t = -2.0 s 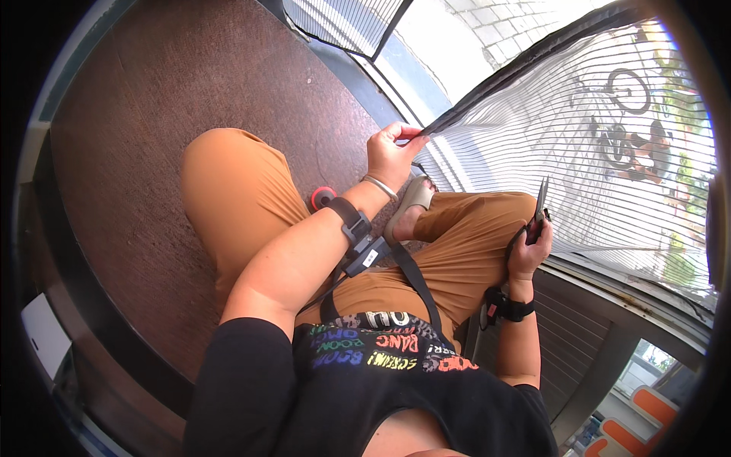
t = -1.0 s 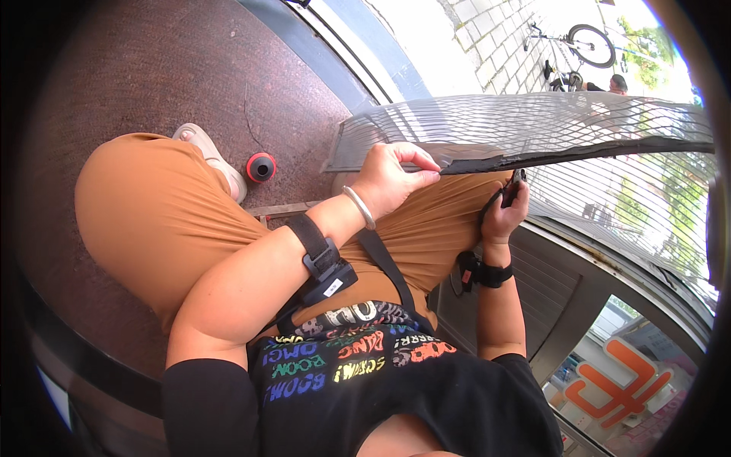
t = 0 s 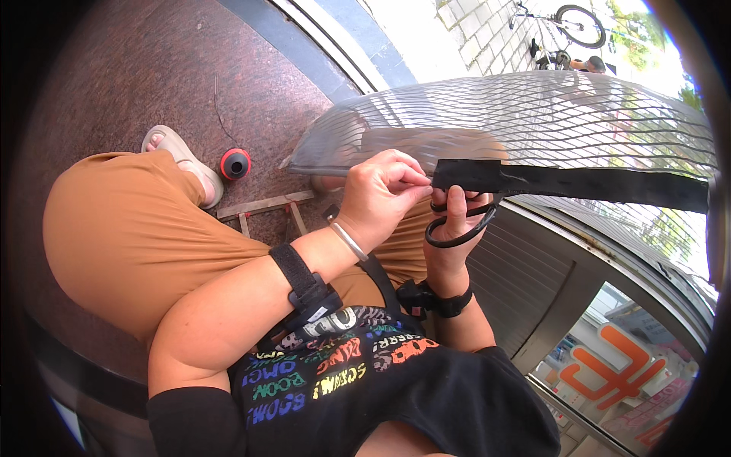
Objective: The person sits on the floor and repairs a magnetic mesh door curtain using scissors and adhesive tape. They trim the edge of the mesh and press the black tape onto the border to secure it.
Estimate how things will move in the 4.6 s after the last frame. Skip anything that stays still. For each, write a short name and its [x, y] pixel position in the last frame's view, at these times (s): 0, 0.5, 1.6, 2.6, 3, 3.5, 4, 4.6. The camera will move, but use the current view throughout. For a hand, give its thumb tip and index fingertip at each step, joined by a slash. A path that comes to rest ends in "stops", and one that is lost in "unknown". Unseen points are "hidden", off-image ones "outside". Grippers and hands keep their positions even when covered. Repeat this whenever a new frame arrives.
black scissors: [471, 217] [469, 215] [465, 245] [464, 246] [465, 249] [473, 251] [470, 252] [477, 248]
right hand: [457, 187]/[464, 186] [453, 188]/[459, 183] [458, 256]/[479, 282] [457, 257]/[471, 285] [453, 266]/[472, 283] [465, 270]/[475, 278] [464, 271]/[479, 284] [470, 257]/[492, 280]

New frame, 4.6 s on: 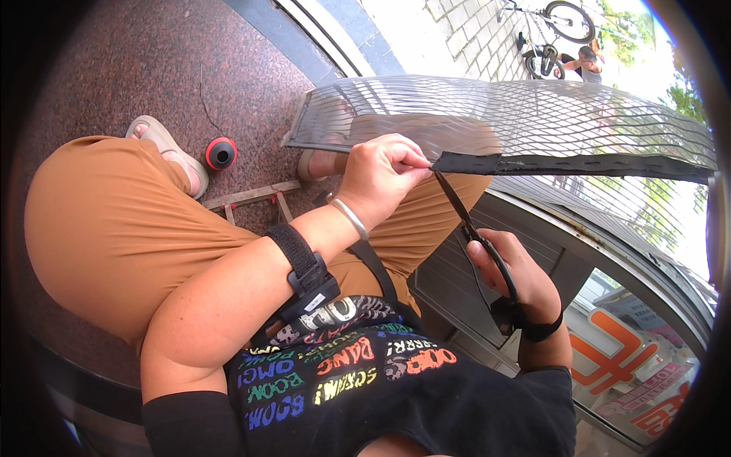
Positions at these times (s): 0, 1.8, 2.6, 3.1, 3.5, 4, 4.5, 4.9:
striped mesh curtain panel with black border: [520, 123] hidden [519, 123] [565, 135] [546, 139] [543, 144] [547, 135] [558, 133]
right hand: [468, 242]/[489, 265] [483, 228]/[512, 262] [480, 247]/[510, 258] [478, 240]/[471, 261] [471, 256]/[464, 271] [464, 258]/[465, 274] [462, 253]/[462, 273] [458, 244]/[455, 266]

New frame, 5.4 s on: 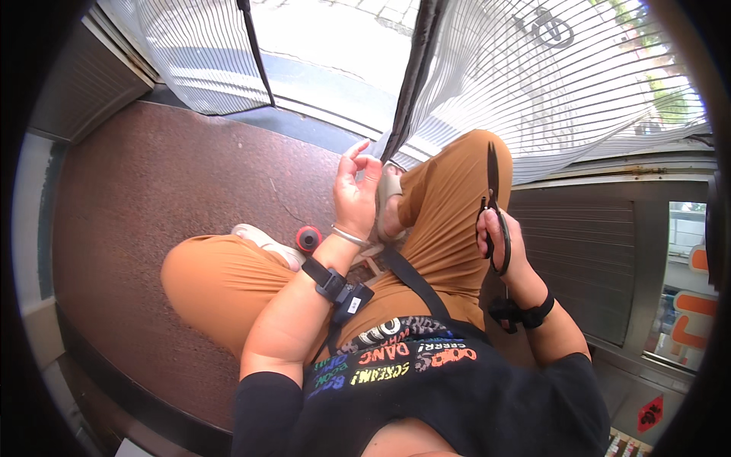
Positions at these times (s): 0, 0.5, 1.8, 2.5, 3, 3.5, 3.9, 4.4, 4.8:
striped mesh curtain panel with black border: [525, 74] [506, 32] [562, 15] [520, 45] [501, 62] [495, 68] [495, 61] [490, 59] [484, 57]
black scissors: [493, 206] [498, 150] [488, 147] [492, 154] stops
left hand: [379, 162]/[371, 147] [366, 98]/[361, 84] unknown
right hand: [488, 210]/[483, 230] [480, 155]/[482, 165] [475, 154]/[469, 161] [481, 157]/[470, 159] [480, 157]/[472, 162] stops

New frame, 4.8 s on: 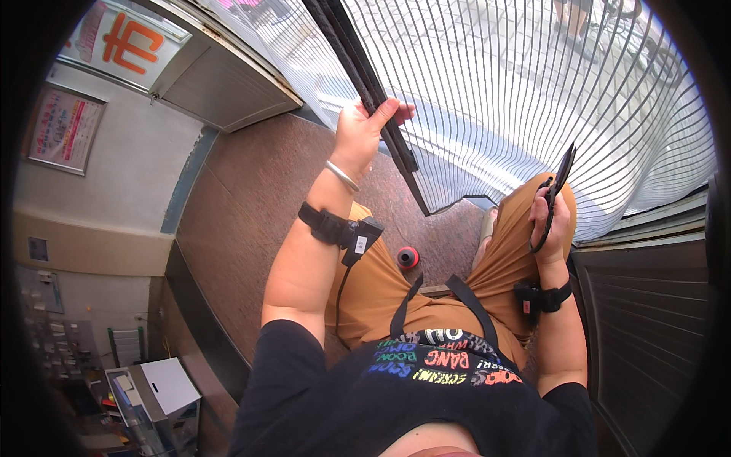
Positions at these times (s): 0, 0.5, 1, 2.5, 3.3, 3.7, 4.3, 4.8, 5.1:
striped mesh curtain panel with black border: [525, 94] [524, 102] [521, 111] stops
black scissors: [554, 194] [498, 205] [453, 240] [431, 233] stops
left hand: [395, 100]/[400, 103] [401, 124]/[404, 121] [378, 154]/[378, 146] [420, 208]/[421, 215] [420, 202]/[424, 205] stops
right hand: [539, 196]/[538, 203] [493, 221]/[505, 212] [460, 246]/[464, 239] [429, 215]/[431, 217] [427, 208]/[431, 202] [423, 203]/[425, 205] [432, 195]/[433, 195] [432, 204]/[433, 199] [427, 209]/[432, 213]

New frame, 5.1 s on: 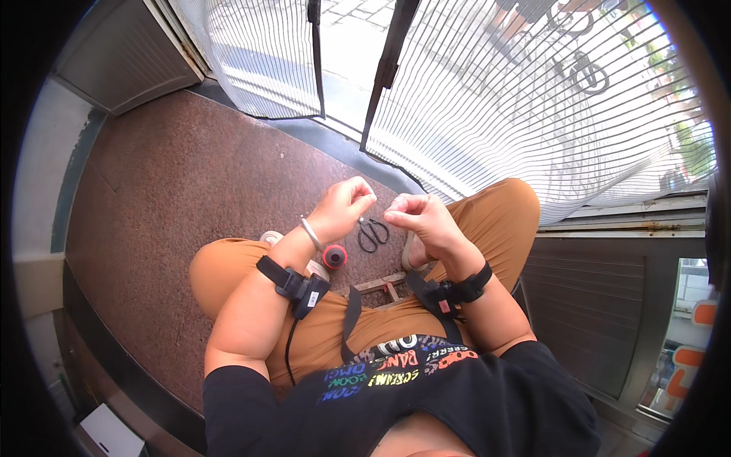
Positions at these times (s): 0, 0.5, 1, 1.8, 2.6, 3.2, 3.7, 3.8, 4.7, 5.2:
striped mesh curtain panel with black border: [520, 101] [520, 101] [520, 101] [520, 101] [520, 101] [520, 101] [520, 101] [520, 101] [520, 101] [541, 89]
sewing needle with black thread: [380, 208] [385, 196] [386, 203] [393, 184] [371, 210] [386, 184] [405, 173] [412, 173] [529, 172] [493, 206]
left hand: [374, 201]/[370, 204] [376, 200]/[373, 203] [372, 192]/[367, 195] [356, 172]/[352, 181] [310, 148]/[309, 162] [308, 150]/[307, 163] [305, 149]/[309, 150] [302, 151]/[305, 150] [338, 116]/[337, 106] [378, 90]/[375, 83]
right hand: [390, 212]/[394, 216] [397, 203]/[400, 200] [395, 211]/[409, 210] [414, 195]/[415, 200] [388, 214]/[380, 216] [432, 183]/[425, 183] [473, 172]/[466, 171] [479, 171]/[472, 170] [532, 177]/[525, 176] [492, 209]/[493, 210]

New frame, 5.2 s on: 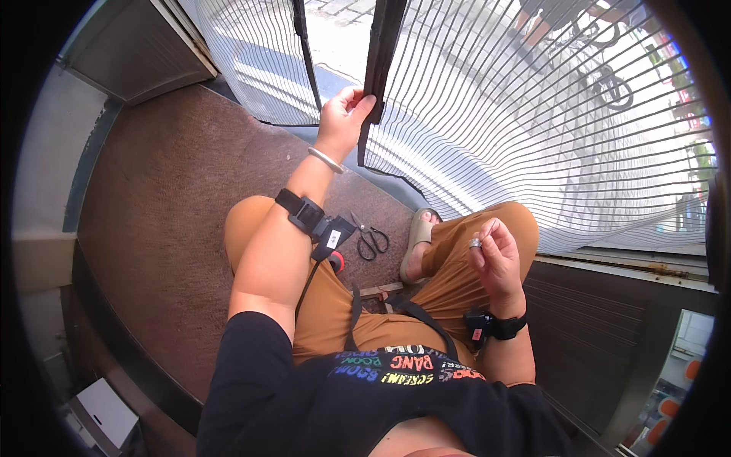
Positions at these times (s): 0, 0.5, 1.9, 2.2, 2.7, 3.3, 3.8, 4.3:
striped mesh curtain panel with black border: [525, 114] [504, 161] [512, 151] [528, 130] [610, 107] [611, 93] [609, 86] [608, 80]
sewing needle with black thread: [484, 232] [400, 238] [392, 229] [426, 203] hidden hidden hidden hidden
left hand: [372, 99]/[371, 92] [372, 199]/[377, 196] [376, 216]/[373, 199] [369, 194]/[364, 184] [397, 215]/[384, 227] [400, 231]/[396, 232] stops
right hand: [483, 235]/[484, 236] [406, 248]/[399, 240] [404, 239]/[394, 229] [445, 217]/[434, 205] [372, 183]/[363, 182] [394, 201]/[396, 201] [390, 203]/[396, 202] [407, 195]/[404, 197]

